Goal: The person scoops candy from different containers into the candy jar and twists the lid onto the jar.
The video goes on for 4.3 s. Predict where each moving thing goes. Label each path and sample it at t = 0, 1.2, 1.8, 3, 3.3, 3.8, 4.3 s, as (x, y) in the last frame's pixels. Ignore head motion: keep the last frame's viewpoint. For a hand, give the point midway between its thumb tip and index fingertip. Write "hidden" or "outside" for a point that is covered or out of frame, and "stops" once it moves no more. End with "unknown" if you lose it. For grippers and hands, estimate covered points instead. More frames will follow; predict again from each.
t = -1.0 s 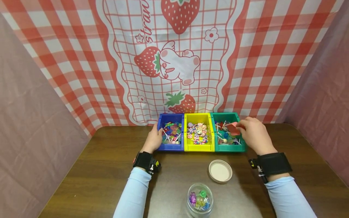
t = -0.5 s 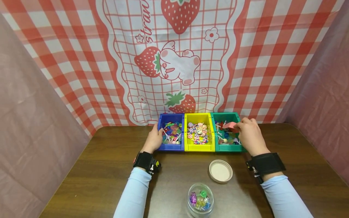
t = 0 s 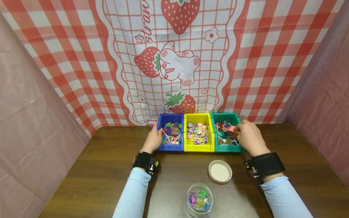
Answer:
pink plastic scoop: (230, 129) (226, 131) (221, 130) (223, 130) (226, 127) stops
right hand: (238, 131) (234, 129) (229, 129) (234, 127) (237, 125) (241, 123) (237, 126)

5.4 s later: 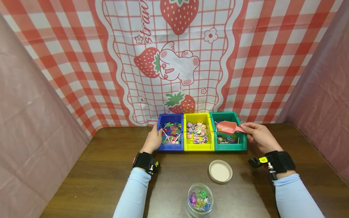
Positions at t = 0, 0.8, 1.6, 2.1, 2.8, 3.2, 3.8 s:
pink plastic scoop: (227, 127) (226, 129) (229, 127) (232, 126) (231, 123) (225, 124) (214, 136)
scoopful of small blue and orange lollipops: hidden hidden hidden hidden (232, 123) (226, 124) (215, 138)
right hand: (242, 126) (241, 127) (245, 125) (248, 124) (248, 122) (243, 120) (232, 127)

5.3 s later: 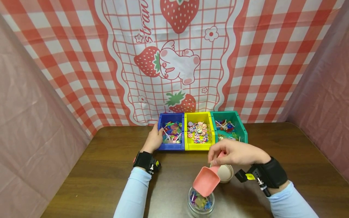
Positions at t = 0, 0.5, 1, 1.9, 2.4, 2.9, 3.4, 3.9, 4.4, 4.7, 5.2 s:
pink plastic scoop: (207, 180) (208, 147) (206, 127) (205, 137) (207, 134) (203, 136) (200, 136) (198, 136) stops
right hand: (214, 163) (223, 141) (210, 126) (205, 129) (208, 127) (209, 130) (204, 132) (205, 132) (206, 135) (206, 135) (203, 138)

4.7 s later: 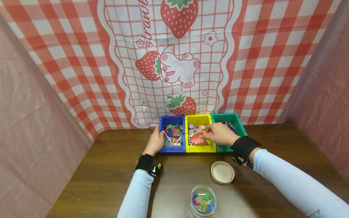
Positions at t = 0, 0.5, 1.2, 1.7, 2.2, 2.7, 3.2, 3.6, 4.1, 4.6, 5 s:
pink plastic scoop: (198, 139) (197, 138) (199, 139) (199, 138) (203, 132) (205, 126) (210, 128) (211, 137) (212, 158) (212, 182) (212, 186)
scoopful of rainbow swirl lollipops: hidden hidden hidden hidden (195, 130) (195, 124) (201, 124) (200, 135) (207, 162) (208, 186) (209, 190)
right hand: (207, 137) (203, 139) (208, 139) (208, 140) (212, 136) (216, 131) (222, 134) (225, 140) (227, 151) (223, 168) (220, 175)

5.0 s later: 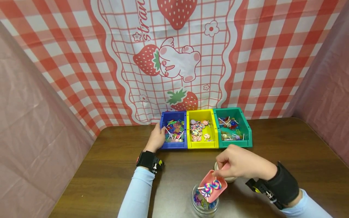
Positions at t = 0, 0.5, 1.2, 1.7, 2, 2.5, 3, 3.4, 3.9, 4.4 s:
pink plastic scoop: (213, 185) (212, 189) (214, 182) (218, 151) (213, 135) (207, 129) (205, 128) (206, 128) (205, 127) (203, 130)
scoopful of rainbow swirl lollipops: (210, 188) (208, 198) (201, 203) stops
right hand: (222, 174) (220, 179) (223, 173) (231, 148) (225, 133) (213, 125) (212, 124) (211, 121) (211, 122) (209, 126)

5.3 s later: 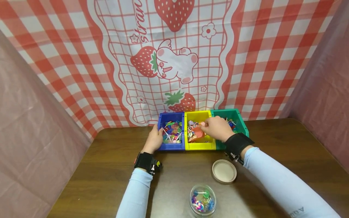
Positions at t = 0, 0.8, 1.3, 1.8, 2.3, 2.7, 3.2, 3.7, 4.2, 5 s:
right hand: (208, 129) (208, 130) (212, 128) (215, 128) (210, 132) (208, 131) (204, 131) (204, 131) (204, 132) (207, 132)

